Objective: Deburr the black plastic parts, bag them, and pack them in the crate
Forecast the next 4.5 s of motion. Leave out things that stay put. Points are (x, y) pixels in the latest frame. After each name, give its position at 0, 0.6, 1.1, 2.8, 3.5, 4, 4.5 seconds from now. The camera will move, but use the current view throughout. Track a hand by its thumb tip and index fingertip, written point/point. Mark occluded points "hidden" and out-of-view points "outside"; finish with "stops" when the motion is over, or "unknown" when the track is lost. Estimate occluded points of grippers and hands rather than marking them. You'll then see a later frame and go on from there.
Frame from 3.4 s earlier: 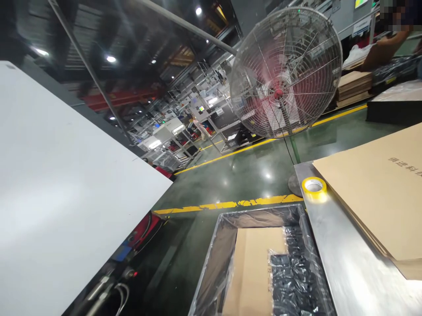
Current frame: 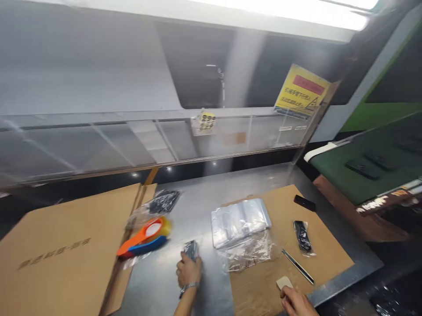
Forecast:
black plastic shell: (362, 169) (362, 169) (313, 212) hidden outside outside outside
beige sanding pad: (285, 284) (298, 275) (310, 268) outside outside (301, 302) (307, 307)
right hand: (289, 303)/(282, 303) (377, 180)/(373, 177) (323, 221)/(323, 208) outside/(299, 308) outside outside/(303, 298) (318, 310)/(299, 292)

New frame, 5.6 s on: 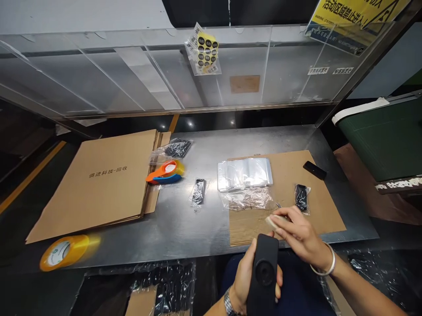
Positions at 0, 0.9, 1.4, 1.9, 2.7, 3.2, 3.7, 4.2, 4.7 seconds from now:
black plastic shell: (264, 274) (249, 234) (243, 235) (242, 234) (241, 234) (237, 223) (234, 214) (230, 217) (228, 218)
beige sanding pad: (274, 224) (247, 263) (251, 249) (242, 255) (258, 225) stops
slim metal utility knife: (288, 217) (288, 217) (288, 217) (288, 217) (288, 217) (281, 210) (256, 237) (247, 239) (246, 240)
left hand: (256, 238)/(283, 261) (234, 220)/(249, 209) (231, 218)/(250, 219) unknown
right hand: (279, 233)/(267, 222) (262, 268)/(248, 259) (265, 262)/(251, 248) (260, 265)/(245, 254) (260, 227)/(257, 222) (284, 215)/(283, 215) (263, 247)/(272, 262) (257, 251)/(264, 262) (256, 251)/(263, 264)

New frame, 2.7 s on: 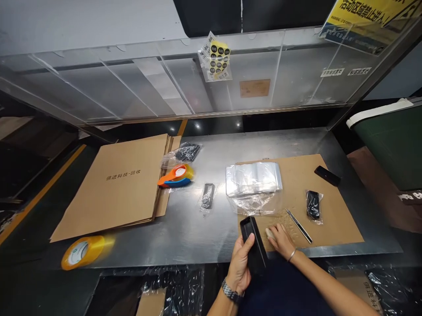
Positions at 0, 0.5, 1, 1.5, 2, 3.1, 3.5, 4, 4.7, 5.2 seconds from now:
black plastic shell: (254, 245) (250, 234) (246, 225) (243, 227) (242, 229) (228, 233) (228, 236) (232, 232) (240, 236) (241, 238)
slim metal utility knife: (300, 226) (294, 220) (277, 257) (266, 257) (265, 258) (261, 255) (262, 258) (275, 231) (278, 259) (280, 260)
left hand: (254, 234)/(254, 229) (239, 222)/(256, 223) (230, 215)/(243, 204) (226, 219)/(228, 204) (224, 223)/(227, 206) (206, 238)/(209, 215) (208, 241)/(208, 218) (214, 230)/(231, 219) (222, 227)/(242, 221) (224, 229)/(241, 221)
right hand: (270, 236)/(268, 230) (296, 223)/(294, 223) (279, 263)/(290, 279) (272, 266)/(280, 278) (271, 266)/(279, 281) (273, 272)/(261, 253) (278, 275)/(263, 254) (285, 244)/(273, 227) (284, 262)/(273, 246) (286, 260)/(275, 246)

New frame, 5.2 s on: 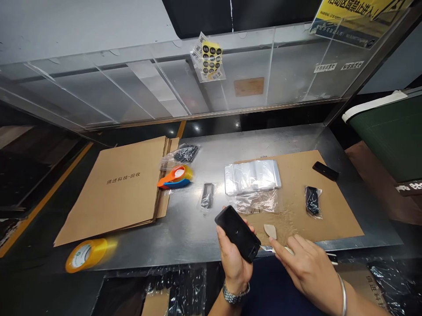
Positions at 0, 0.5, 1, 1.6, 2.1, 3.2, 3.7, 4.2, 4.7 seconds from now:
black plastic shell: (238, 233) (242, 233) (241, 235) (259, 236) (272, 257) (271, 257) (260, 248) (255, 238) (249, 233)
slim metal utility knife: (270, 249) (274, 249) (271, 262) (267, 251) (271, 231) (279, 220) (279, 244) (295, 219) (295, 222)
left hand: (220, 225)/(237, 217) (225, 221)/(244, 218) (224, 226)/(234, 212) (248, 218)/(268, 229) (262, 229)/(281, 243) (259, 235)/(275, 241) (249, 227)/(268, 232) (244, 221)/(261, 225) (239, 220)/(254, 222)
right hand: (282, 253)/(271, 240) (281, 253)/(279, 253) (274, 260)/(279, 278) (266, 258)/(275, 261) (264, 237)/(268, 229) (271, 224)/(278, 239) (273, 270)/(266, 236) (296, 225)/(294, 215) (278, 226)/(274, 219)

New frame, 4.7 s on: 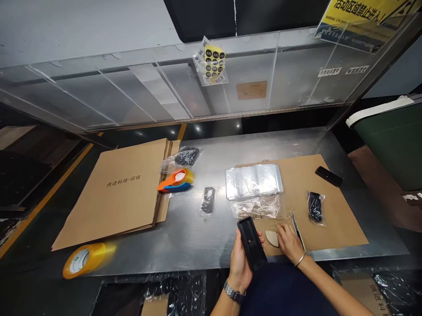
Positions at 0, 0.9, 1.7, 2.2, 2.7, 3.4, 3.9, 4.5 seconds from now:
black plastic shell: (252, 244) (235, 249) (260, 230) (258, 239) stops
clear plastic bag: (257, 207) (257, 207) (253, 207) (252, 213) (257, 219) (267, 234) (256, 249) (230, 236)
left hand: (241, 229)/(256, 231) (229, 231)/(244, 234) (261, 233)/(258, 227) (247, 219)/(242, 211) (247, 217)/(246, 221) (269, 235)/(267, 241) (251, 249)/(253, 241) (226, 236)/(226, 232)
right hand: (280, 233)/(276, 226) (272, 236)/(269, 227) (253, 204)/(254, 202) (250, 214)/(256, 223) (264, 225)/(264, 232) (266, 242)/(274, 245) (261, 251)/(257, 252) (259, 243)/(261, 244)

